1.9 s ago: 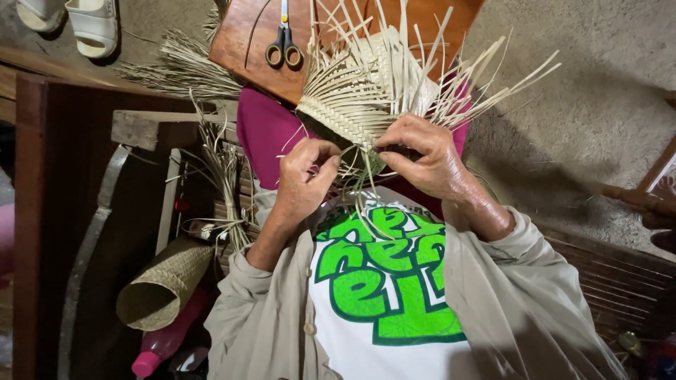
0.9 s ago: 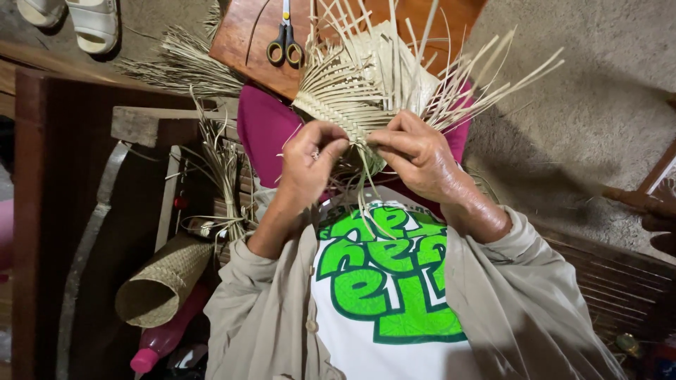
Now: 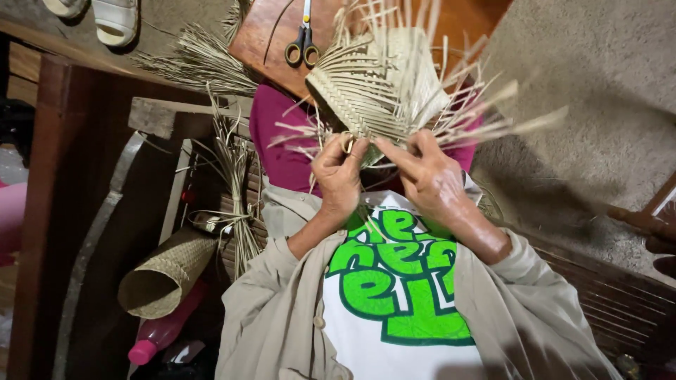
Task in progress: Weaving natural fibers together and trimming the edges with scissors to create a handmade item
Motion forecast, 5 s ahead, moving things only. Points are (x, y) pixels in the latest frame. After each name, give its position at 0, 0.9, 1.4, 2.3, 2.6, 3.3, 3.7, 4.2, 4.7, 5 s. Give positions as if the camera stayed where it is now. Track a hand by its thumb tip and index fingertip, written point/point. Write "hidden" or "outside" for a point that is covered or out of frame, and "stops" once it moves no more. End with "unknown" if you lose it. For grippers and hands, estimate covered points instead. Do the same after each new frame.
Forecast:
partly woven straw piece: (375, 90) (383, 97) (380, 97) (391, 100) stops
left hand: (368, 141)/(365, 147) (370, 138)/(361, 151) (351, 131)/(349, 161) (361, 138)/(368, 150) (368, 153)/(371, 144) (377, 156)/(368, 148) (373, 163)/(364, 157) (365, 164)/(358, 157) (376, 161)/(368, 156) (364, 165)/(356, 158)
right hand: (401, 164)/(377, 143) (419, 172)/(415, 162) (399, 156)/(381, 143) (397, 152)/(386, 144) (402, 153)/(391, 146) (399, 158)/(393, 150) stops

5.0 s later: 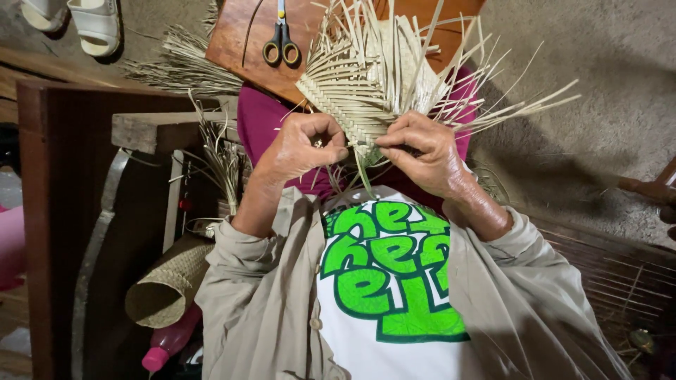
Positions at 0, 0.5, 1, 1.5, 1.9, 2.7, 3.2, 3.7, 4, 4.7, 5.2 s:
partly woven straw piece: (370, 88) (367, 87) (367, 83) (359, 77) (356, 78) (364, 87) (368, 88) (370, 88) (370, 87) (374, 82) (376, 83)
left hand: (347, 156)/(338, 149) (346, 154)/(340, 150) (362, 144)/(350, 134) (365, 161)/(349, 139) (356, 131)/(347, 140) (347, 132)/(352, 142) (351, 133)/(357, 141) (354, 133)/(357, 142) (354, 135)/(356, 139) (346, 129)/(361, 136) (365, 145)/(374, 135)
right hand: (381, 150)/(377, 143) (378, 151)/(374, 143) (377, 148)/(373, 140) (367, 140)/(361, 131) (393, 151)/(369, 132) (384, 148)/(368, 137) (391, 150)/(367, 138) (391, 146)/(369, 137) (387, 148)/(368, 143) (380, 143)/(378, 137) (383, 146)/(384, 138)

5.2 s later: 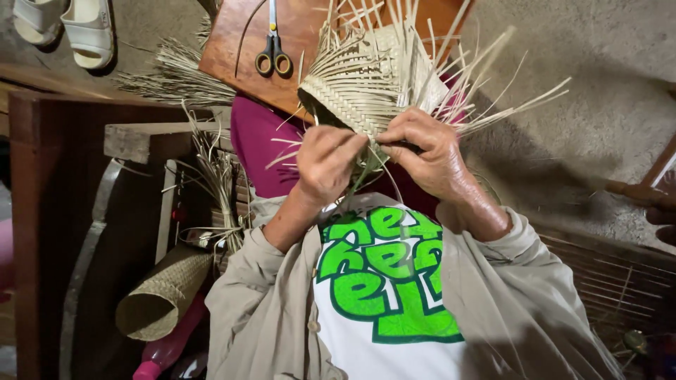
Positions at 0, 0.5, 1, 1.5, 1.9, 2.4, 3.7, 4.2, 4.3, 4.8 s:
partly woven straw piece: (372, 84) (372, 87) (370, 90) (377, 86) (377, 86) (377, 86) (377, 86) (377, 86) (377, 86) (378, 110)
black and yellow scissors: (274, 44) (274, 44) (274, 44) (279, 33) (249, 65) (323, 148) (274, 33) (290, 30) (283, 36) (283, 36)
single loose straw strip: hidden (300, 161) (292, 157) (365, 124) (360, 107) (352, 91) hidden hidden hidden hidden
left hand: (361, 145)/(370, 136) (312, 149)/(319, 154) (330, 125)/(326, 124) (278, 39)/(273, 42) (260, 77)/(261, 62) (338, 178)/(329, 140) (274, 44)/(265, 49) (288, 74)/(280, 55) (285, 83)/(281, 67) (266, 86)/(262, 73)
right hand: (379, 147)/(379, 139) (375, 149)/(374, 143) (339, 171)/(339, 167) (367, 136)/(363, 128) (364, 117)/(362, 117) (354, 105)/(354, 109) (553, 339)/(536, 317) (574, 277)/(560, 282) (580, 274)/(564, 277) (392, 194)/(386, 187)

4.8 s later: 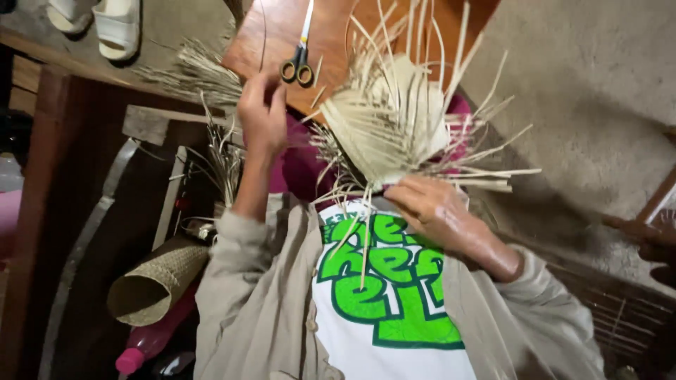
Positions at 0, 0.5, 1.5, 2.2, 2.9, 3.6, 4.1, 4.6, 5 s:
partly woven straw piece: (386, 121) (390, 131) (396, 124) (404, 123) stops
black and yellow scissors: (301, 53) (301, 53) (269, 48) (381, 152) (384, 158) (383, 159) (379, 164) (362, 166) (370, 159)
left hand: (283, 92)/(281, 80) (307, 75)/(289, 64) (278, 57)/(273, 56) (371, 190)/(368, 182) (372, 196)/(367, 193) (374, 198)/(369, 193) (369, 199)/(366, 192) (366, 170)/(357, 176) (366, 193)/(360, 183)
right hand: (394, 201)/(388, 194) (386, 201)/(381, 194) (378, 189)/(368, 184) (396, 165)/(393, 162) (399, 175)/(400, 172) (395, 176)/(396, 173) (394, 175)/(390, 176) (397, 186)/(393, 173) (399, 180)/(397, 168)

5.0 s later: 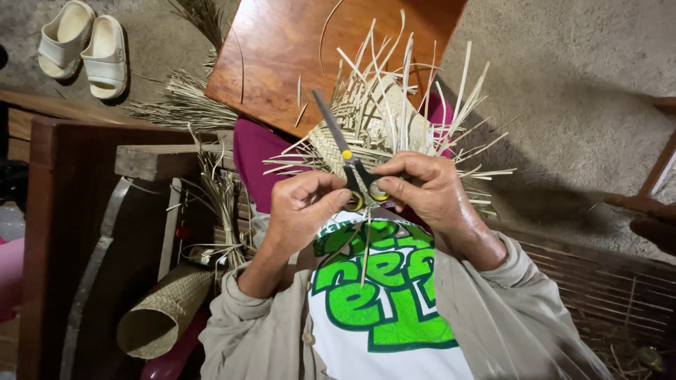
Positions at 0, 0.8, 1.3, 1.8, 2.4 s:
black and yellow scissors: (352, 166) (362, 172) (350, 175) (255, 91) (283, 52)
left hand: (351, 198)/(344, 190) (352, 198)/(346, 194) (354, 163)/(357, 166) (258, 81)/(264, 87) (263, 34)/(263, 46)
right hand: (382, 183)/(379, 172) (380, 191)/(381, 178) (372, 190)/(366, 181) (406, 184)/(401, 167) (395, 188)/(391, 178)

